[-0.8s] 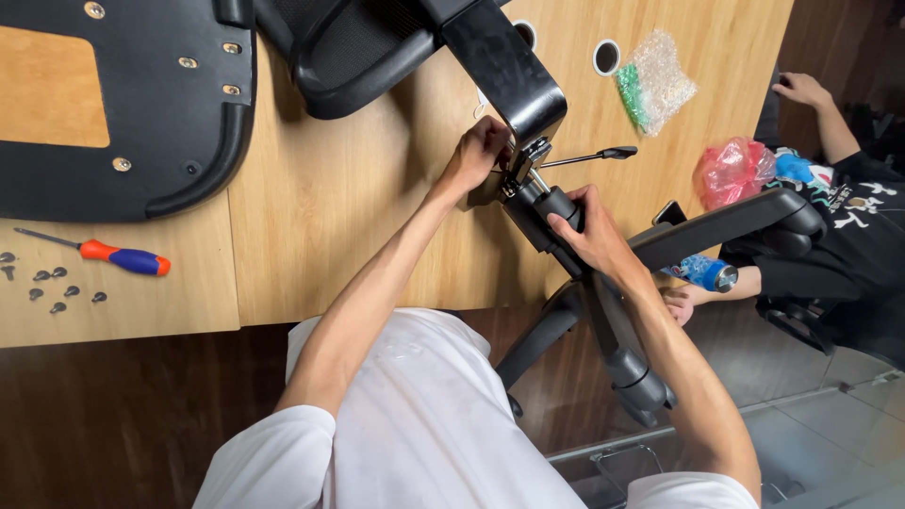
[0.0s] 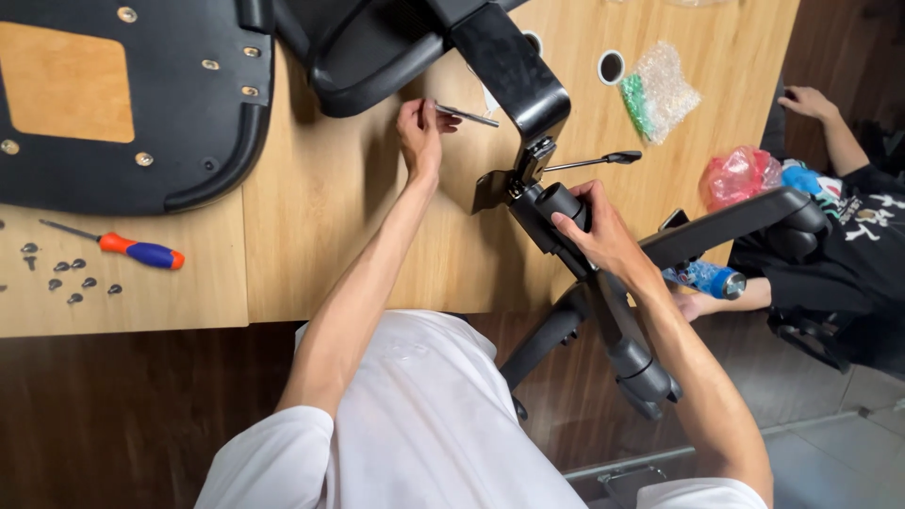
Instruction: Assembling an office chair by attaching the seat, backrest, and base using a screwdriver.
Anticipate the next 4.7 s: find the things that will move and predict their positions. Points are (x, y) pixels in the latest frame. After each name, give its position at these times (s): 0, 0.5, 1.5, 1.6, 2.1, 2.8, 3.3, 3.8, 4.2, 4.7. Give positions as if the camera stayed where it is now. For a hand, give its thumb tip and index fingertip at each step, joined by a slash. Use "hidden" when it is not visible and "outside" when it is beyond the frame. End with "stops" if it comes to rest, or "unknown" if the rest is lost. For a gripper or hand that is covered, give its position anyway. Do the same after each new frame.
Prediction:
long silver bolt: (464, 115) (313, 155) outside outside outside outside outside stops
black cylindrical tension knob: (563, 208) (475, 173) (87, 301) (84, 300) (69, 296) (66, 265) stops
left hand: (429, 97)/(434, 100) (276, 152)/(274, 151) outside outside outside outside (121, 105)/(111, 72) (422, 86)/(410, 49) (486, 66)/(384, 16) (491, 59)/(476, 62)
right hand: (556, 215)/(573, 194) (465, 214)/(483, 161) (73, 327)/(40, 289) (75, 325)/(39, 290) (59, 320)/(19, 288) (52, 309)/(9, 262) (109, 67)/(103, 48) (632, 41)/(633, 69) (530, 116)/(537, 109) (469, 147)/(473, 141)

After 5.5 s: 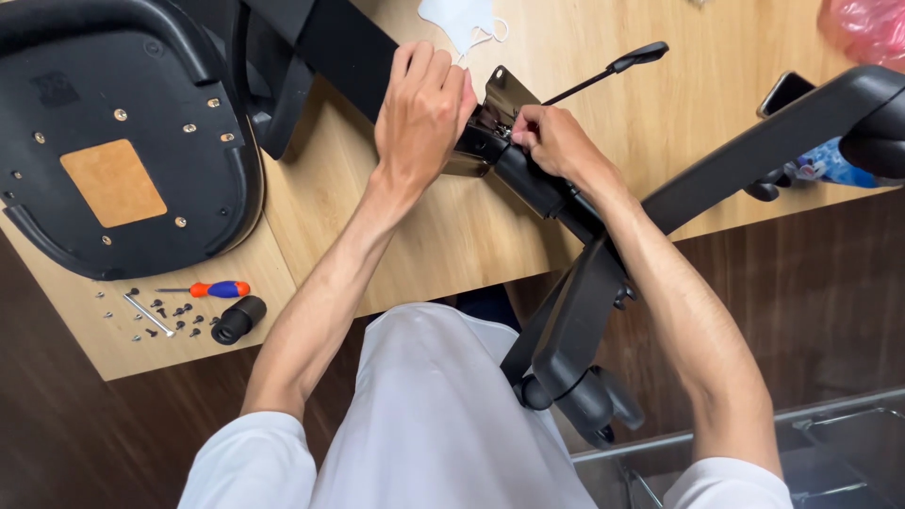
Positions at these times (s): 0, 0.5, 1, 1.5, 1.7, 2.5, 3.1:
left hand: (465, 78)/(454, 86) (458, 83)/(446, 89) (459, 85)/(448, 92) (450, 80)/(439, 87) (453, 71)/(442, 77) (466, 116)/(453, 118) (474, 174)/(470, 167)
right hand: (519, 135)/(526, 139) (513, 128)/(517, 130) (520, 137)/(528, 141) (541, 135)/(545, 138) (531, 124)/(539, 129) (523, 123)/(530, 125) (509, 130)/(516, 130)

